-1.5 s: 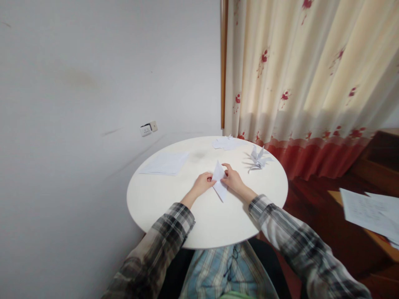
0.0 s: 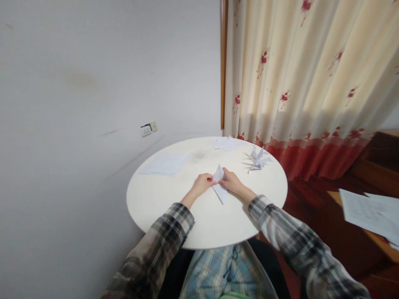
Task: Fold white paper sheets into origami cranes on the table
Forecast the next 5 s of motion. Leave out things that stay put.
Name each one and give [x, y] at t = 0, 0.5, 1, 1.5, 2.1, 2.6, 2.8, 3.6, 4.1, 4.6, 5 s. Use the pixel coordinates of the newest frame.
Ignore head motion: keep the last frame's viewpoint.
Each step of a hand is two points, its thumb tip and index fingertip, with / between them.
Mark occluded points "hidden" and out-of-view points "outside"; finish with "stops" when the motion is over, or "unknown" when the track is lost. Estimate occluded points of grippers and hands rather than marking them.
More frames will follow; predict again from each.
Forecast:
left hand: [217, 183]/[212, 185] [217, 182]/[212, 184] [216, 180]/[214, 184] [217, 179]/[213, 185] [217, 180]/[213, 186] [217, 180]/[214, 185] [217, 180]/[214, 183] [215, 178]/[214, 181] [215, 176]/[213, 182] [215, 176]/[216, 178] [216, 175]/[216, 176]
right hand: [220, 182]/[220, 173] [219, 180]/[219, 177] [218, 179]/[219, 178] [219, 179]/[219, 178] [219, 178]/[218, 179] [219, 177]/[217, 180] stops

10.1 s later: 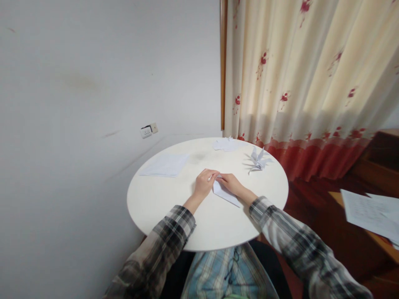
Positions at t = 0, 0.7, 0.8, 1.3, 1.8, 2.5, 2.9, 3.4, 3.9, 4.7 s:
partly folded white origami paper: [224, 190] [224, 190] [224, 190] [222, 189] [220, 184] stops
left hand: [217, 174]/[219, 175] [215, 173]/[217, 173] [215, 173]/[217, 173] [219, 177]/[215, 166] [215, 179]/[216, 179] [211, 181]/[213, 176] [212, 181]/[213, 177] [211, 181]/[215, 178] [215, 182]/[217, 181] [218, 183]/[220, 183]
right hand: [216, 179]/[213, 180] [217, 179]/[217, 183] [217, 179]/[217, 183] [219, 177]/[217, 180] [222, 175]/[222, 174] [226, 179]/[223, 173] [227, 179]/[222, 175] [228, 180]/[221, 178] [225, 180]/[219, 178] [222, 181]/[219, 179]

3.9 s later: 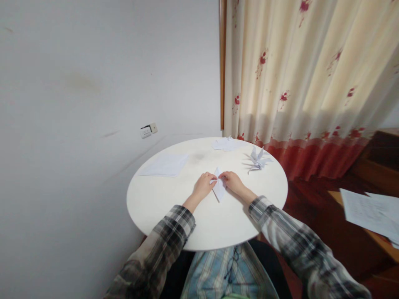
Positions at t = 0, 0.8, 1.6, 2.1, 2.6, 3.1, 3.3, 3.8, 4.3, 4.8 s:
partly folded white origami paper: [219, 185] [219, 186] [220, 186] [219, 184] [218, 180] [215, 177] stops
left hand: [215, 181]/[217, 180] [218, 183]/[220, 183] [218, 184]/[219, 185] [226, 190]/[220, 183] [216, 187]/[219, 182] [215, 182]/[216, 175] stops
right hand: [225, 180]/[219, 178] [221, 180]/[219, 178] [227, 182]/[219, 180] [227, 180]/[220, 179] [227, 179]/[222, 178] [224, 179]/[219, 180] [223, 179]/[219, 180] [215, 184]/[213, 176] [213, 184]/[217, 175] [218, 183]/[219, 175]

